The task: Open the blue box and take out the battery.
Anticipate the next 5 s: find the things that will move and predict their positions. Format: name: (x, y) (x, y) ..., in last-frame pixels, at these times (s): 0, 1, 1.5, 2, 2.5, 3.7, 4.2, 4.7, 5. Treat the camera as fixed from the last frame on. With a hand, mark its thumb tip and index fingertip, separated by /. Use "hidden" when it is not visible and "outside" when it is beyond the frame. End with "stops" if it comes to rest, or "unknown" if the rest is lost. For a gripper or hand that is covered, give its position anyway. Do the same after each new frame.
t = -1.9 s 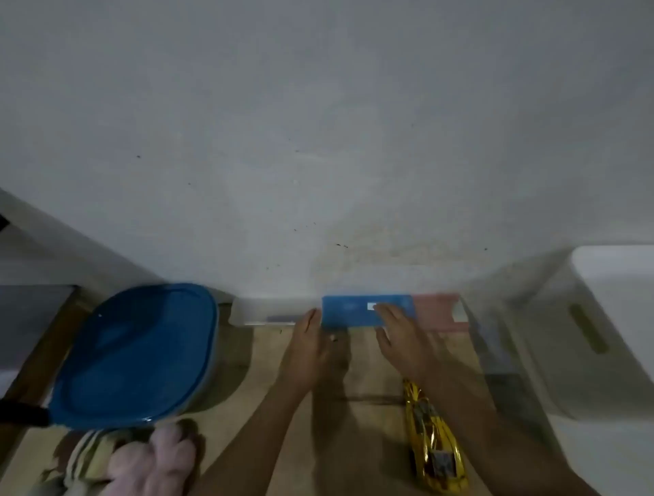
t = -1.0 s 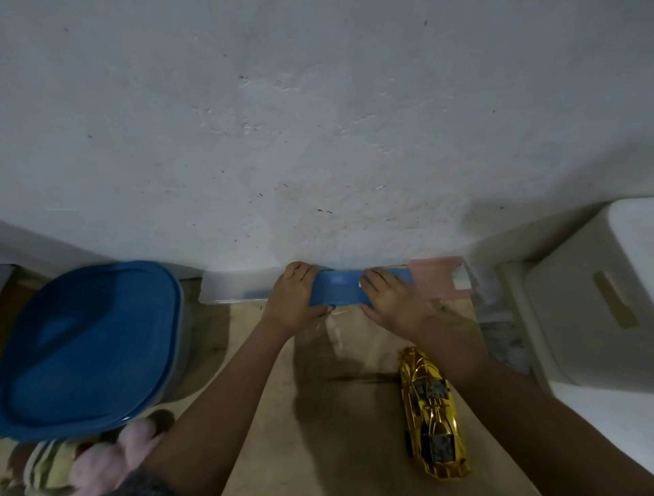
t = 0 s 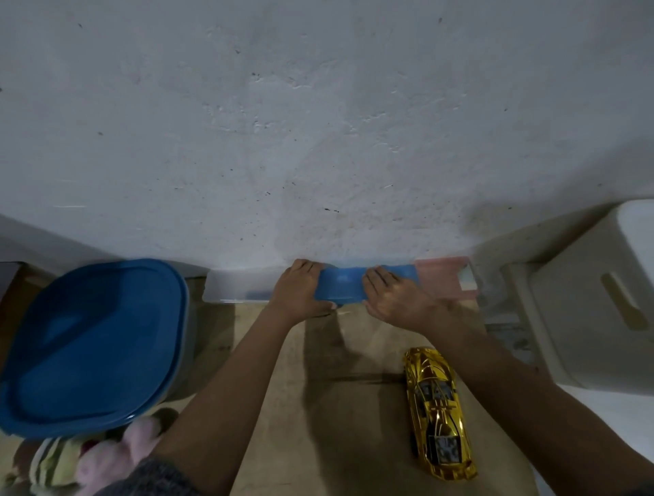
bunch of white and blue batteries: hidden hidden hidden (364, 283) (364, 283) (352, 287) (344, 294) (328, 298) (325, 296)
left hand: (334, 304)/(323, 266) (337, 308)/(334, 274) (342, 298)/(330, 267) (342, 311)/(331, 269) (342, 287)/(329, 271) (320, 250)/(318, 275) (321, 249)/(320, 265) stops
right hand: (375, 304)/(376, 276) (375, 294)/(374, 272) (368, 284)/(374, 273) (372, 262)/(377, 262) (377, 255)/(379, 250) (383, 296)/(380, 287) (344, 308)/(350, 293) (339, 324)/(343, 305) (332, 316)/(338, 302)

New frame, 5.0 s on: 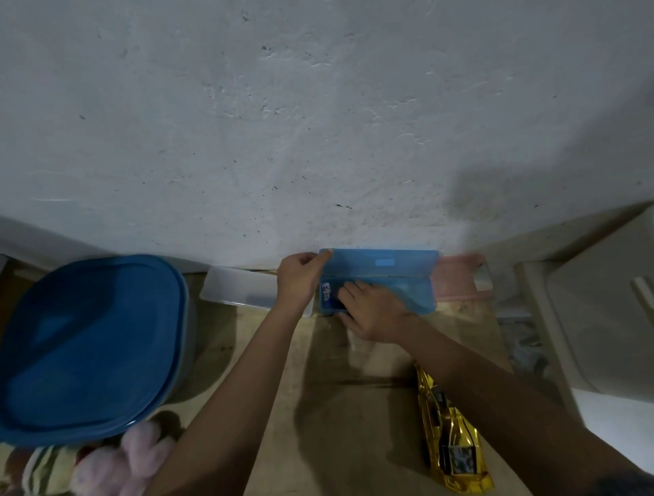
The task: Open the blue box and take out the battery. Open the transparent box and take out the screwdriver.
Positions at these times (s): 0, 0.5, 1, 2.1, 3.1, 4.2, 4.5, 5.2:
bunch of white and blue batteries: (330, 294) (331, 292) (421, 286) (414, 294) (362, 307) (391, 315) stops
left hand: (331, 249)/(328, 260) (330, 251)/(329, 260) (331, 265)/(335, 264) (349, 296)/(352, 267) (332, 289)/(335, 267) (220, 307)/(191, 289) (214, 293)/(199, 277) (211, 290)/(198, 278)
right hand: (338, 315)/(344, 300) (333, 294)/(341, 294) (422, 275)/(409, 277) (410, 268)/(395, 279) (374, 328)/(367, 308) (249, 303)/(248, 280) (246, 295)/(248, 272) (239, 273)/(249, 266)

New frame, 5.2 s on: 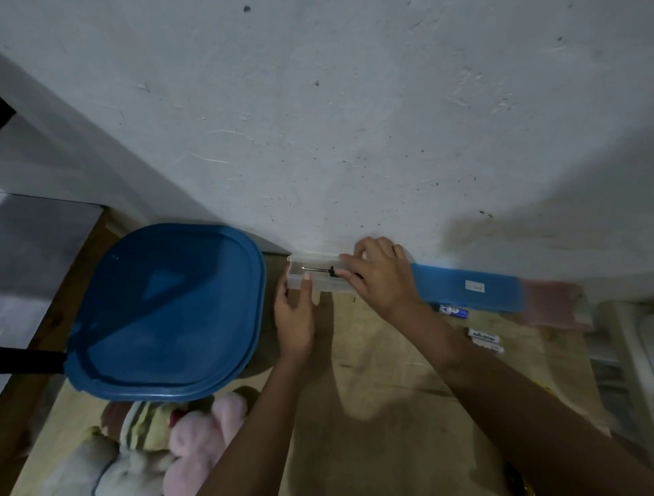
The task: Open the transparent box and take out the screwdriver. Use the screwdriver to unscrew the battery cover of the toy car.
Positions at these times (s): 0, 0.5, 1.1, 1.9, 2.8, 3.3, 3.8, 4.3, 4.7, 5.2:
transparent plastic box: (337, 274) (345, 273) (343, 275) (350, 300) stops
black-handled screwdriver: (331, 271) (331, 271) (336, 291) outside outside outside outside outside outside outside
gold toy car: (523, 470) (523, 470) (523, 470) (523, 470) (508, 425) (530, 421) (549, 410) (577, 392) (569, 379) (490, 376)
black battery cover: hidden hidden hidden hidden hidden hidden (592, 471) (625, 447) (618, 429) (536, 425)
left hand: (309, 277)/(292, 263) (309, 298)/(292, 272) (307, 301)/(287, 280) (515, 408)/(515, 364) (578, 479)/(516, 409) outside/(593, 471) outside/(575, 399) outside (597, 481)/outside (521, 468)/(544, 399)
right hand: (342, 265)/(346, 259) (363, 285)/(357, 279) (355, 286)/(347, 273) (607, 436)/(616, 451) (584, 486)/(587, 486) (627, 421)/(591, 372) (629, 391)/(632, 375) outside/(652, 330) outside (554, 453)/(578, 457)

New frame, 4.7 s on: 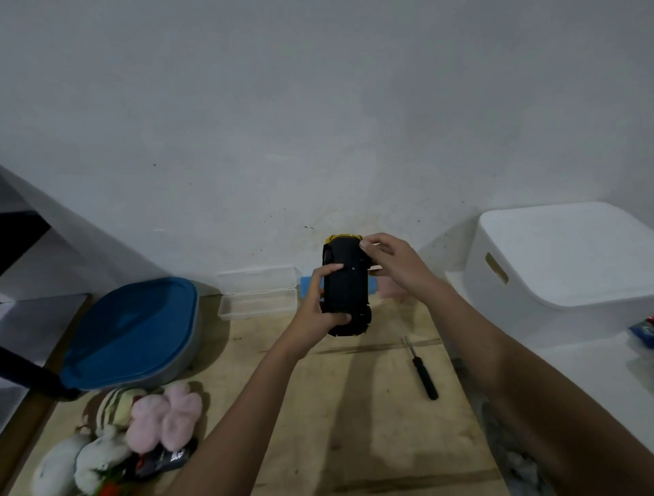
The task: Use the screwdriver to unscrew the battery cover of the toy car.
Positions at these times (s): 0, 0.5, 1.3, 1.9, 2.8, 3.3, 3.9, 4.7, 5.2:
black-handled screwdriver: (421, 370) (421, 366) (334, 216) (336, 211) (325, 222) (325, 233) (280, 245) (273, 245) (290, 241)
gold toy car: (346, 285) (321, 304) (292, 222) (296, 219) (293, 235) (287, 243) (267, 266) (266, 266) (272, 269)
black battery cover: (346, 287) (325, 305) (291, 226) (295, 220) (292, 237) (284, 247) (263, 271) (258, 274) (266, 275)
left hand: (348, 317)/(343, 268) (330, 336)/(318, 287) (305, 256)/(286, 203) (309, 250)/(290, 201) (297, 268)/(290, 222) (290, 284)/(285, 230) (274, 301)/(258, 254) (272, 299)/(253, 253) (281, 301)/(261, 254)
right hand: (362, 243)/(359, 246) (410, 368)/(423, 364) (333, 220)/(333, 218) (338, 215)/(337, 215) (328, 223)/(332, 219) (318, 227)/(339, 251) (288, 244)/(277, 230) (288, 234)/(281, 236) (277, 233)/(290, 223)

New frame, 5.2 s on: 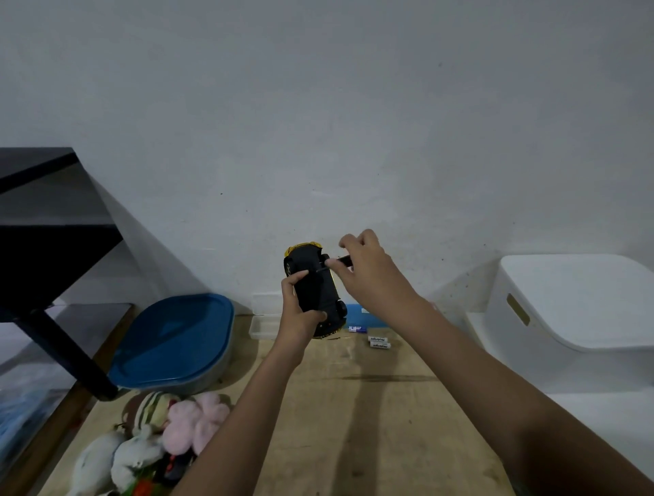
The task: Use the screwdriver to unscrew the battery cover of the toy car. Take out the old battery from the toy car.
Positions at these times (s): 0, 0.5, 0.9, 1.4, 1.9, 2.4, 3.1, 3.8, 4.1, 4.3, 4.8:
black-handled screwdriver: (341, 263) (339, 279) (347, 285) (442, 380) (432, 390) stops
gold toy car: (314, 289) (324, 313) (316, 327) (324, 369) (335, 363) (324, 361) (300, 361) (299, 368) (310, 360) (313, 359) (318, 355)
black battery cover: (315, 291) (327, 312) (318, 324) (329, 363) (340, 356) (327, 355) (338, 339) (371, 390) stops
blue and white AA battery: hidden hidden hidden hidden hidden hidden (298, 353) (298, 360) (308, 353) (311, 352) (318, 351)
blue and white AA battery: hidden hidden hidden hidden hidden hidden (301, 362) (300, 369) (311, 361) (314, 359) (319, 358)
blue and white AA battery: hidden hidden hidden hidden hidden hidden (302, 369) (302, 377) (314, 369) (316, 367) (322, 366)
left hand: (324, 317)/(310, 274) (331, 338)/(318, 297) (323, 352)/(311, 310) (329, 397)/(318, 353) (337, 393)/(333, 349) (325, 389)/(322, 348) (304, 387)/(293, 340) (304, 396)/(293, 347) (317, 388)/(302, 339) (321, 386)/(306, 338) (324, 387)/(313, 336)
right hand: (330, 256)/(339, 248) (345, 277)/(336, 278) (347, 279)/(343, 278) (445, 388)/(450, 388) (376, 366)/(370, 357) (335, 354)/(334, 350) (352, 341)/(350, 341) (372, 369)/(369, 371) (328, 348)/(324, 345) (327, 346)/(324, 343) (335, 342)/(330, 343)

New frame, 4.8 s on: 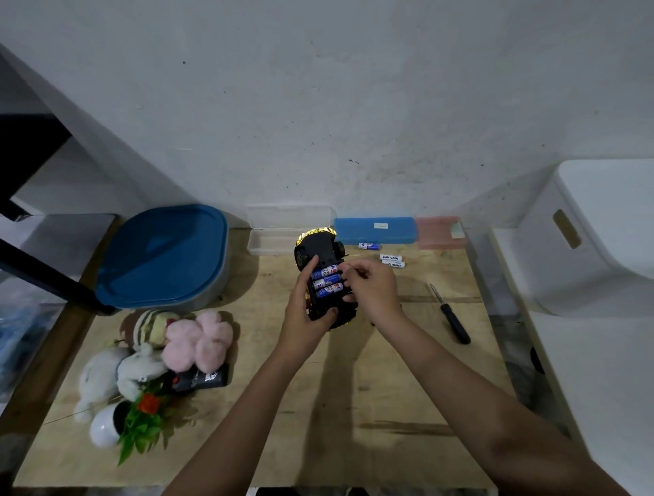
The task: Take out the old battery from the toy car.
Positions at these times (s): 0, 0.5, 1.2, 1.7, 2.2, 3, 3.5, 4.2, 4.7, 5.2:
gold toy car: (325, 278) (318, 276) (306, 265) (332, 264) (338, 263) (351, 272) (342, 266) (325, 253) (326, 250) (341, 255)
blue and white AA battery: (325, 272) (318, 268) (385, 214) hidden hidden hidden hidden hidden hidden hidden
blue and white AA battery: (327, 281) (320, 278) (308, 267) (336, 265) (343, 268) (343, 269) (393, 244) (377, 254) (387, 251) (384, 255)
blue and white AA battery: (330, 290) (322, 287) (311, 276) (329, 280) (336, 281) (347, 285) (346, 276) (335, 263) (337, 259) (347, 263)
left hand: (333, 312)/(320, 257) (327, 309)/(310, 255) (319, 296)/(295, 241) (346, 303)/(326, 239) (354, 319)/(331, 239) (357, 323)/(342, 237) (354, 315)/(329, 233) (347, 300)/(314, 227) (347, 298)/(312, 221) (350, 303)/(328, 219)
right hand: (345, 263)/(339, 263) (336, 261)/(334, 264) (392, 213)/(396, 203) (327, 269)/(344, 247) (325, 268)/(349, 262) (343, 266)/(338, 255) (389, 216)/(372, 238) (357, 253)/(349, 263) (365, 249)/(353, 257) (350, 263)/(348, 254)

